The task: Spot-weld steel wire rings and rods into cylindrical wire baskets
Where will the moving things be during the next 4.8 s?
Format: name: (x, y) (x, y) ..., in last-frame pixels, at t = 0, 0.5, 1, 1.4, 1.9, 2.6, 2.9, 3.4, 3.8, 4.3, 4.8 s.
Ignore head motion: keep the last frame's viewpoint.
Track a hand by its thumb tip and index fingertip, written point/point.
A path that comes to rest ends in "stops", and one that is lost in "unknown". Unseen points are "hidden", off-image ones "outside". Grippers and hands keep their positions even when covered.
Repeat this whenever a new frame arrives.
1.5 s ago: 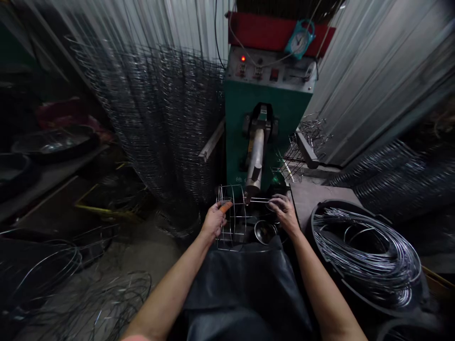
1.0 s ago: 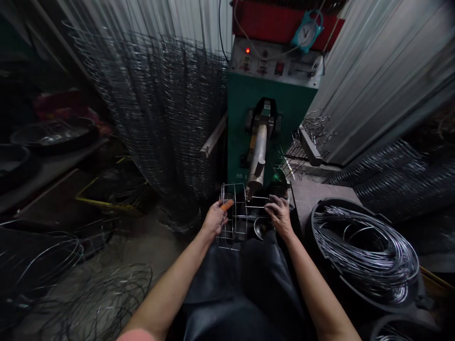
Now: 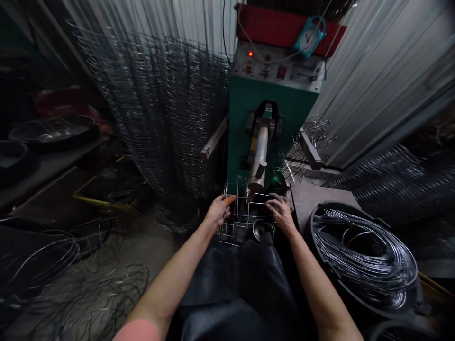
steel wire basket with arched handle: (240, 211) (239, 215) (238, 221) (229, 237) (222, 247) (245, 285) (240, 282) (239, 254) (241, 256) (243, 229) (243, 221)
left hand: (237, 197)/(232, 198) (238, 199)/(232, 199) (234, 208)/(229, 207) (222, 226)/(219, 224) (204, 227)/(201, 230) (211, 253)/(222, 259) (188, 263)/(208, 263) (224, 279)/(216, 252) (235, 256)/(226, 234) (240, 224)/(235, 217) (240, 213)/(234, 207)
right hand: (268, 204)/(266, 205) (268, 206)/(266, 207) (268, 214)/(266, 215) (263, 230)/(261, 229) (285, 231)/(290, 216) (282, 332)/(274, 320) (272, 313)/(269, 303) (261, 257)/(262, 252) (265, 237)/(267, 235) (262, 210)/(265, 208) (260, 202)/(262, 201)

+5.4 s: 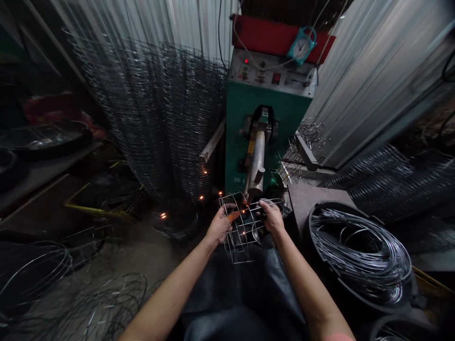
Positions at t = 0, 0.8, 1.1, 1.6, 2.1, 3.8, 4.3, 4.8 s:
steel wire basket with arched handle: (243, 223) (242, 217) (242, 215) (243, 216) (242, 222) (226, 255) (239, 285) (240, 308)
left hand: (241, 211)/(235, 207) (239, 207)/(232, 203) (239, 204)/(232, 200) (239, 203)/(231, 200) (242, 211)/(234, 209) (202, 260)/(203, 248) (208, 236)/(204, 209) (238, 216)/(242, 208)
right hand: (260, 201)/(261, 201) (259, 198)/(258, 197) (258, 196)/(257, 195) (258, 196)/(258, 196) (267, 191)/(267, 196) (294, 233)/(286, 228) (255, 233)/(260, 238) (266, 216)/(264, 212)

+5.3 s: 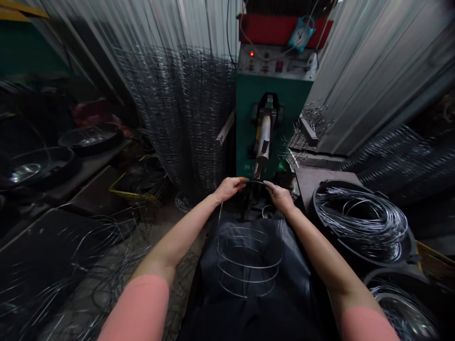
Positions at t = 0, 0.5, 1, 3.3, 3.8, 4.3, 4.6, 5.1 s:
steel wire basket with arched handle: (249, 248) (252, 246) (253, 242) (251, 246) (252, 243) (234, 246) (240, 224) (238, 216)

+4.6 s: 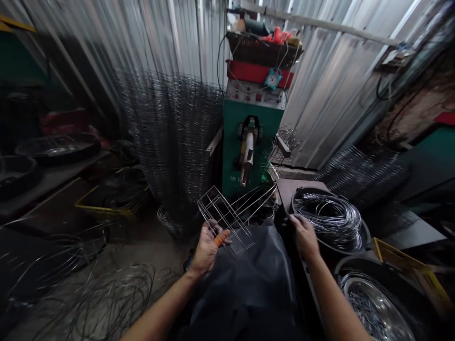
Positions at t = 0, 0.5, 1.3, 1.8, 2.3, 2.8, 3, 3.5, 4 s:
steel wire basket with arched handle: (230, 219) (228, 215) (228, 209) (228, 205) (227, 202) stops
left hand: (227, 231)/(216, 224) (224, 221)/(214, 219) (225, 210)/(215, 211) (225, 204)/(215, 206) (226, 197)/(215, 199) (225, 196)/(216, 199) (225, 196)/(215, 198) (225, 196)/(215, 198) (224, 193)/(213, 195)
right hand: (291, 216)/(289, 218) (255, 197)/(254, 202) (249, 192)/(248, 198) (248, 189)/(248, 194) (247, 183)/(247, 188) stops

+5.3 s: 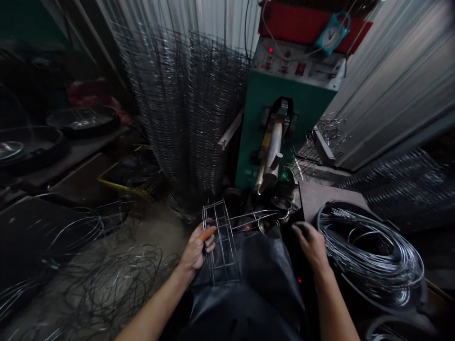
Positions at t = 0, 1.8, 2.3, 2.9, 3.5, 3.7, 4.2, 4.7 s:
steel wire basket with arched handle: (225, 237) hidden hidden (248, 239) (254, 243) (244, 246) (235, 245) (236, 246)

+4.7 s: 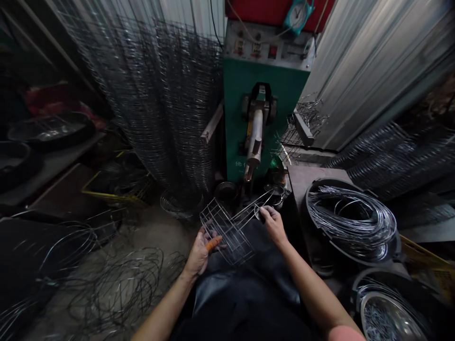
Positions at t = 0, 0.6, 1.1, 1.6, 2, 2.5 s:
steel wire basket with arched handle: (230, 229) (229, 233) (227, 228) (227, 221) (225, 214) (225, 212)
left hand: (221, 236)/(213, 221) (253, 220)/(248, 205) (252, 208)/(247, 203) (250, 199)/(245, 194) (248, 192)/(243, 188) (248, 190)/(243, 186)
right hand: (261, 207)/(260, 215) (256, 209)/(256, 217) (257, 200)/(255, 208) (257, 191)/(255, 197) (254, 184)/(252, 190) (253, 196)/(248, 195)

